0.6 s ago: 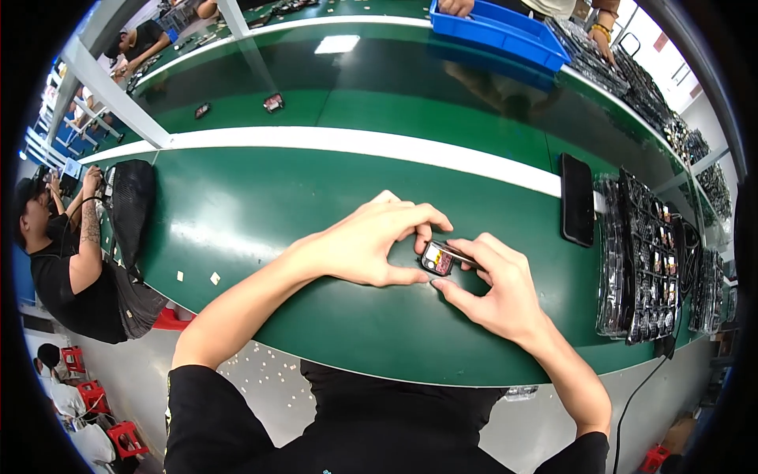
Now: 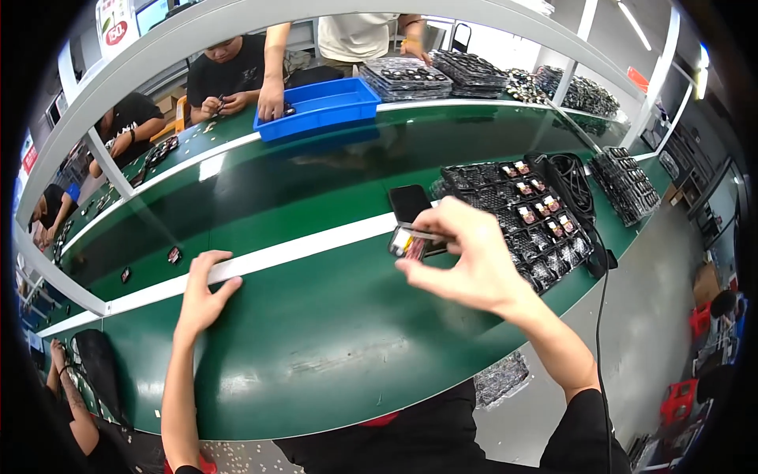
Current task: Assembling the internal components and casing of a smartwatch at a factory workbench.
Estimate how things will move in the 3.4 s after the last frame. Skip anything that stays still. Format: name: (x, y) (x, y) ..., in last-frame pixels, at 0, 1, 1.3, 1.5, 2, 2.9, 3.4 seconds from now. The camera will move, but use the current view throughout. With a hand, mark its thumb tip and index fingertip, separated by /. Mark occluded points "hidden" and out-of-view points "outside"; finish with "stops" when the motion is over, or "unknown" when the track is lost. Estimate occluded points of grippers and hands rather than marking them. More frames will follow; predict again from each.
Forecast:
open black smartwatch case with red circuit board: (409, 244) (583, 242) (580, 242) (580, 242) (580, 242) hidden hidden
open black smartwatch case with red circuit board: (174, 255) (217, 259) (227, 265) (228, 266) (265, 301) (299, 322) (301, 324)
metal tweezers: (426, 235) (596, 243) (573, 273) (571, 270) (574, 262) (335, 310) (335, 318)
left hand: (236, 284)/(227, 257) (220, 269)/(215, 243) (231, 277)/(225, 251) (232, 276)/(226, 251) (269, 318)/(266, 279) (307, 345)/(301, 310) (304, 346)/(297, 314)
right hand: (406, 263)/(419, 232) (580, 246)/(593, 239) (560, 268)/(573, 255) (557, 265)/(565, 256) (560, 261)/(568, 247) (331, 317)/(323, 308) (334, 321)/(325, 313)

